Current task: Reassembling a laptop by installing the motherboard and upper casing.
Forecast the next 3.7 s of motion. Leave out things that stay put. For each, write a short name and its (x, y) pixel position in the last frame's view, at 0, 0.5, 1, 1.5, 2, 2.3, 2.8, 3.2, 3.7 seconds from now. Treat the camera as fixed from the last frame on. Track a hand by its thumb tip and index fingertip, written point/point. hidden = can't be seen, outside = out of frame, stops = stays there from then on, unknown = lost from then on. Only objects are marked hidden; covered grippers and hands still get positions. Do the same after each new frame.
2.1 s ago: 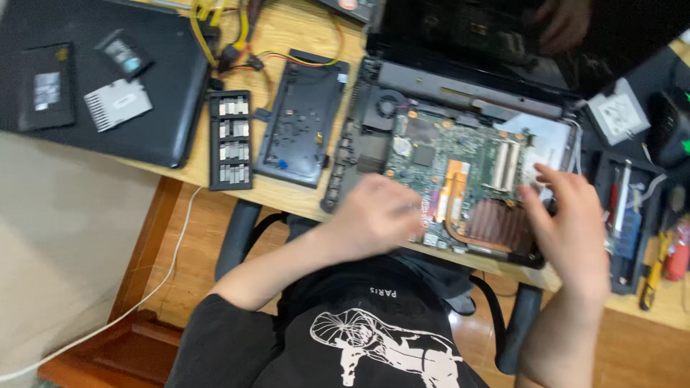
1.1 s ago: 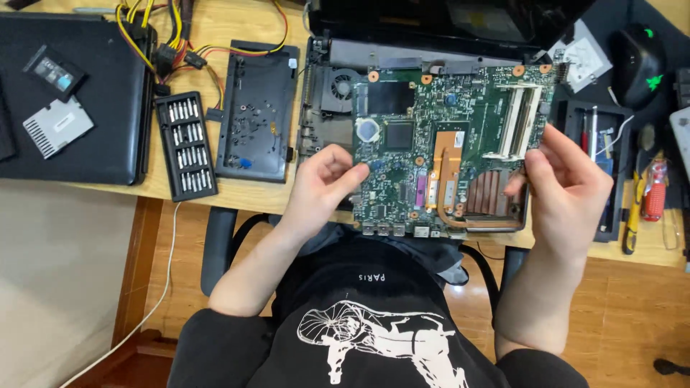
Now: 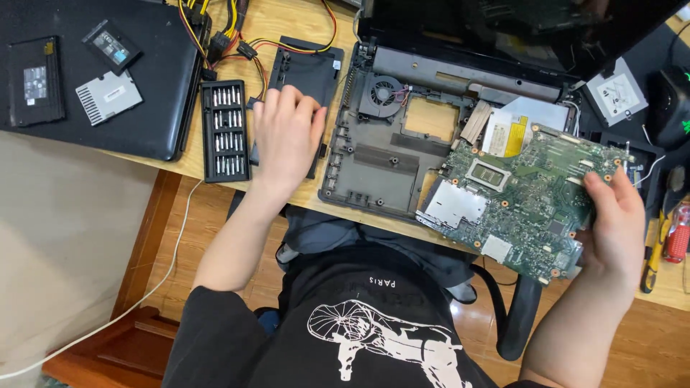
green laptop motherboard: (517, 199) (508, 188) (500, 193) stops
thin black cable with amber tape: hidden hidden hidden (320, 108) (378, 104) (396, 46) (386, 51) (436, 60) (536, 76)
left hand: (326, 110)/(314, 104) (397, 141)/(387, 139) (302, 99)/(302, 77) (316, 105)/(327, 87) (388, 198)/(384, 163) (390, 238)/(403, 202) (381, 219)/(394, 207) (380, 217)/(393, 206) (398, 155)/(399, 106)
right hand: (592, 177)/(587, 164) (575, 155)/(589, 146) (542, 162)/(556, 143) (516, 153)/(526, 128) (384, 97)/(375, 85) (386, 56)/(386, 53) (376, 70)/(376, 74) (420, 14)/(406, 20) (522, 83)/(503, 97)

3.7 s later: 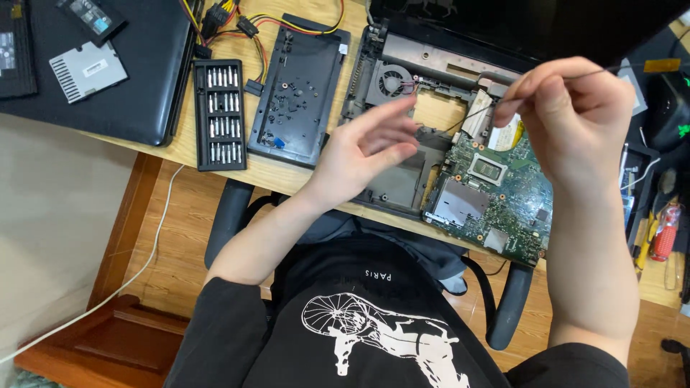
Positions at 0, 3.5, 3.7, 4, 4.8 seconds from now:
thin black cable with amber tape: (571, 78) (500, 131) (502, 133) hidden hidden
left hand: (408, 151)/(412, 99) (356, 41)/(357, 37) (359, 42)/(358, 41) (367, 43)/(368, 40) (382, 73)/(384, 67)

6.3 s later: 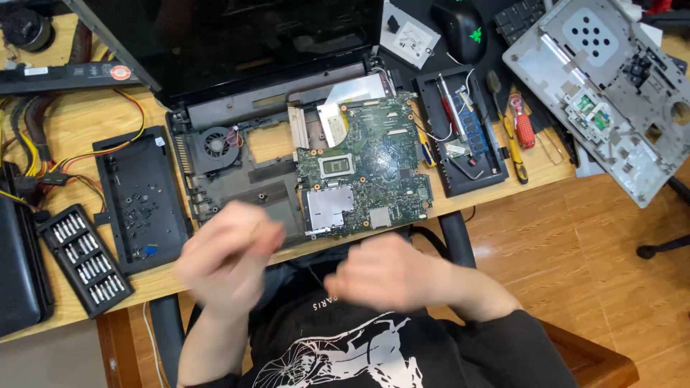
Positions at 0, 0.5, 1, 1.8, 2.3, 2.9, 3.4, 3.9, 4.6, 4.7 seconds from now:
green laptop motherboard: (364, 167) (364, 167) (364, 167) (368, 173) (405, 165) (384, 143) (320, 188) (303, 193) (303, 203) (282, 200)
thin black cable with amber tape: (315, 276) (335, 247) (338, 251) hidden hidden hidden hidden hidden hidden hidden
left hand: (278, 243)/(274, 244) (318, 326)/(313, 317) (325, 251)/(317, 236) (312, 210)/(295, 197) (293, 230)/(274, 197) (298, 223)/(282, 193) (254, 239)/(263, 190) (246, 262)/(260, 178) (213, 274)/(236, 213) (197, 276)/(232, 217)
right hand: (346, 281)/(340, 275) (359, 238)/(363, 235) (407, 243)/(404, 238) (420, 166)/(431, 163) (444, 159)/(458, 150) (439, 145)/(438, 140) (375, 211)/(381, 207) (353, 264)/(340, 231) (342, 242)/(332, 230) (325, 258)/(291, 248)

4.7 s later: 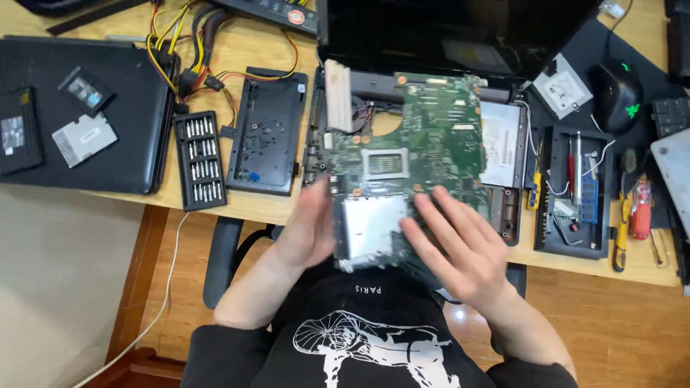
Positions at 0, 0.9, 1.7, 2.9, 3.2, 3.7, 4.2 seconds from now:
green laptop motherboard: (410, 172) (398, 152) (392, 149) (396, 147) (397, 148) (391, 147) (390, 151)
left hand: (324, 198)/(367, 163) (296, 165)/(292, 158) (315, 145)/(322, 117) (346, 214)/(350, 142) (344, 224)/(359, 162) (346, 218)/(361, 164) (343, 221)/(363, 168)
right hand: (420, 243)/(409, 218) (439, 133)/(435, 120) (430, 128)/(427, 115) (441, 150)/(464, 144) (435, 150)/(457, 150) (436, 146)/(458, 153) (429, 149)/(452, 157)

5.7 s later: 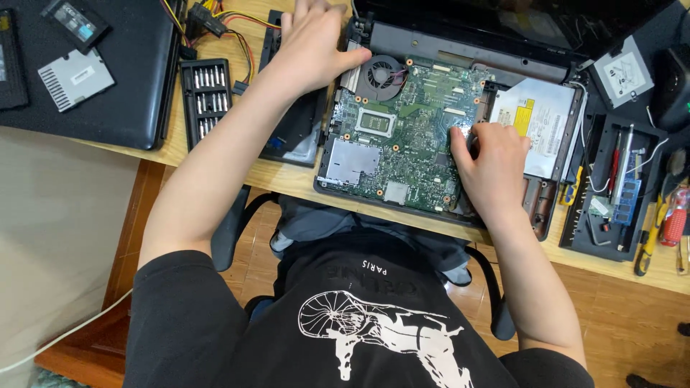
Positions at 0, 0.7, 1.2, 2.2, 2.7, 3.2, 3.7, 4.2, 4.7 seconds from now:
open black laptop chassis with screen: (458, 84) (458, 84) (458, 84) (458, 84) (458, 84) (464, 97) (459, 96) stops
left hand: (366, 59)/(347, 9) (407, 83)/(394, 65) (397, 77)/(389, 74) (373, 147)/(379, 108) (351, 204)/(362, 171) (362, 202)/(354, 165) (393, 182)/(388, 140) (388, 173)/(385, 136) (404, 80)/(401, 73)
right hand: (453, 136)/(471, 142) (458, 135)/(471, 139) (457, 137)/(471, 141) (405, 215)/(421, 175) (438, 233)/(432, 206) (555, 182)/(577, 169) (550, 150)/(585, 137) (487, 169)/(517, 138) (478, 170)/(490, 144)

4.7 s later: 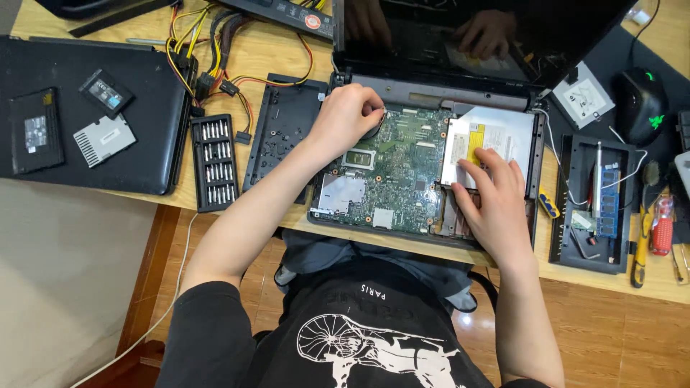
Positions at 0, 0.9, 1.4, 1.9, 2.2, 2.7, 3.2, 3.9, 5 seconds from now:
left hand: (380, 114)/(377, 108) (381, 108)/(377, 106) (381, 111)/(377, 109) (383, 112)/(380, 110) (382, 112)/(379, 111) (384, 116)/(383, 110) (381, 116)/(381, 110) (346, 238)/(335, 207) (343, 207)/(342, 188)
right hand: (455, 188)/(463, 163) (372, 155)/(382, 123) (370, 157)/(380, 120) (369, 162)/(377, 128) (369, 163)/(377, 130) (371, 162)/(377, 130) (381, 183)/(381, 151) (401, 248)/(403, 216) (451, 241)/(458, 216)

